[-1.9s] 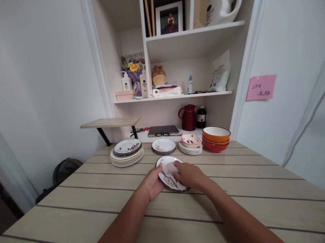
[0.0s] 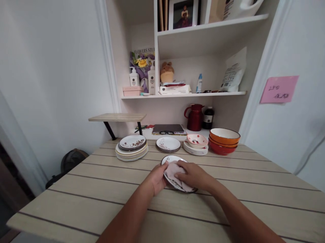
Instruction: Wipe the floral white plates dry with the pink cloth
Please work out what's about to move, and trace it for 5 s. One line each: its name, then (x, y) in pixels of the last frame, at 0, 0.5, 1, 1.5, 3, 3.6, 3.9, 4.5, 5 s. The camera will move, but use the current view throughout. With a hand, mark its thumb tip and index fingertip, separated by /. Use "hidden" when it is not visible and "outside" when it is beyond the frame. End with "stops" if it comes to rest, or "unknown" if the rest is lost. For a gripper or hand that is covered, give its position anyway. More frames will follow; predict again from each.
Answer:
white floral plate with dark rim: (178, 174) (179, 175) (178, 171) (178, 173) (180, 169) (177, 170) (179, 161) (175, 168) (174, 171)
pink cloth: (175, 173) (179, 174) (176, 166) (174, 177) (178, 170) (175, 170) (176, 160) (181, 168) (177, 158)
left hand: (170, 161)/(176, 164) (171, 161)/(175, 163) (169, 160)/(176, 161) (169, 160)/(175, 164) (168, 160)/(172, 159) (163, 155)/(160, 151) (151, 149)/(147, 141) (180, 178)/(180, 163) (176, 167)/(177, 157)
right hand: (178, 176)/(175, 166) (181, 176)/(179, 168) (177, 168)/(177, 162) (177, 179)/(173, 170) (193, 153)/(185, 157) (184, 161)/(175, 162) (189, 155)/(182, 154) (186, 155)/(178, 159) (186, 156)/(177, 158)

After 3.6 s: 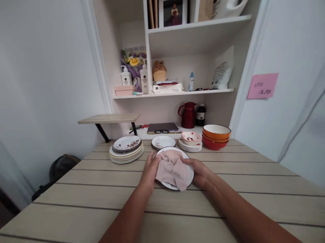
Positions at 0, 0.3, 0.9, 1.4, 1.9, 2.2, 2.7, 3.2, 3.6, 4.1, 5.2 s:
white floral plate with dark rim: (174, 169) (175, 160) (172, 167) (171, 171) (172, 166) (172, 167) (173, 165) (175, 163) (173, 166) stops
pink cloth: (172, 169) (173, 159) (177, 167) (174, 157) (183, 171) (172, 160) (174, 162) (173, 160) (178, 163) (177, 162) (179, 161)
left hand: (159, 155)/(156, 152) (147, 150)/(142, 142) (177, 177)/(177, 162) (173, 166)/(174, 156) (179, 176)/(185, 166) (171, 165)/(173, 153) (174, 170)/(176, 155) (172, 167)/(172, 155) (171, 172)/(184, 162) (177, 168)/(177, 156) (174, 173)/(184, 159)
right hand: (180, 160)/(172, 161) (185, 153)/(178, 153) (182, 153)/(175, 158) (182, 155)/(174, 158) (185, 154)/(176, 157) (184, 155)/(175, 156) (185, 155)/(176, 155) stops

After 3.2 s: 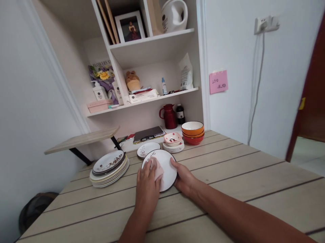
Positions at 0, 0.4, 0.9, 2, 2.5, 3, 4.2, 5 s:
pink cloth: (157, 169) (162, 171) (160, 170) (162, 168) (148, 165) (145, 178) (141, 173) (144, 176)
left hand: (157, 176)/(156, 164) (157, 182)/(167, 168) (161, 177)/(160, 163) (160, 183)/(166, 165) (149, 172)/(145, 160) (148, 170)/(147, 165) (147, 168)/(144, 166) (146, 166)/(148, 160)
right hand: (169, 159)/(162, 161) (166, 160)/(159, 163) (169, 159)/(161, 161) (168, 159)/(160, 162) (166, 161)/(160, 163) (168, 159)/(164, 159) (165, 167)/(162, 159) (169, 158)/(163, 157)

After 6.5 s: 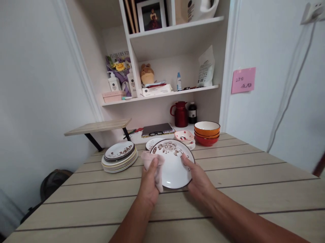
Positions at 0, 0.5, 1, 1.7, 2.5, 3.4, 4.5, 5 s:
white floral plate with dark rim: (172, 164) (166, 163) (171, 170) (166, 169) (175, 160) (172, 164) (167, 162) (169, 170)
pink cloth: (154, 168) (146, 166) (150, 165) (146, 167) (163, 173) (152, 167) (149, 169) (150, 170)
left hand: (159, 159)/(158, 153) (154, 159)/(152, 155) (158, 161)/(157, 156) (155, 161)/(154, 158) (168, 165)/(166, 160) (162, 167)/(160, 165) (156, 161)/(156, 157) (156, 163)/(158, 162)
right hand: (181, 155)/(177, 153) (177, 156)/(173, 149) (176, 157)/(174, 156) (175, 160)/(172, 152) (183, 153)/(179, 152) (179, 162)/(174, 154) (177, 158)/(174, 147) (168, 149)/(168, 147)

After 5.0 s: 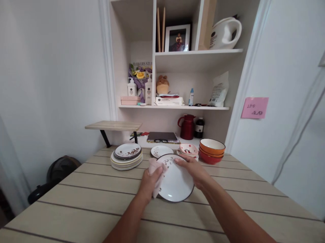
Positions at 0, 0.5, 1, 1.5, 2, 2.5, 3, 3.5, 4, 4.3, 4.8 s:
white floral plate with dark rim: (174, 178) (167, 168) (170, 183) (167, 182) (168, 174) (166, 175) (165, 177) (164, 180) (169, 177) (170, 176) (163, 180)
pink cloth: (156, 173) (155, 176) (153, 178) (151, 177) (152, 176) (151, 176) (150, 168) (155, 169) (164, 172) (164, 170) (174, 178)
left hand: (163, 169)/(163, 168) (160, 168)/(158, 164) (160, 174)/(161, 172) (158, 173)/(159, 171) (158, 171)/(158, 168) (158, 171)/(156, 170) (152, 169)/(148, 164) (151, 178)/(155, 166) (162, 188)/(163, 167) (155, 179)/(163, 169) (166, 183)/(173, 174)

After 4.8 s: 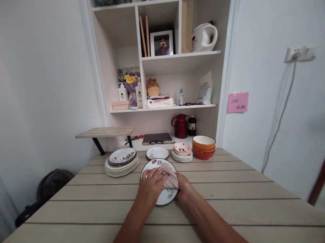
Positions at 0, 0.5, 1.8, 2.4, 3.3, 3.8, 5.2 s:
white floral plate with dark rim: (159, 182) (161, 183) (165, 178) (165, 177) (164, 177) (157, 185) (160, 181)
pink cloth: (170, 178) (162, 172) (172, 176) (169, 176) (162, 175) (163, 179) (167, 182)
left hand: (162, 185)/(169, 175) (147, 177)/(153, 167) (170, 189)/(170, 190) (160, 181)/(159, 168) (156, 181)/(157, 182) (157, 178)/(159, 175) (161, 182)/(164, 178)

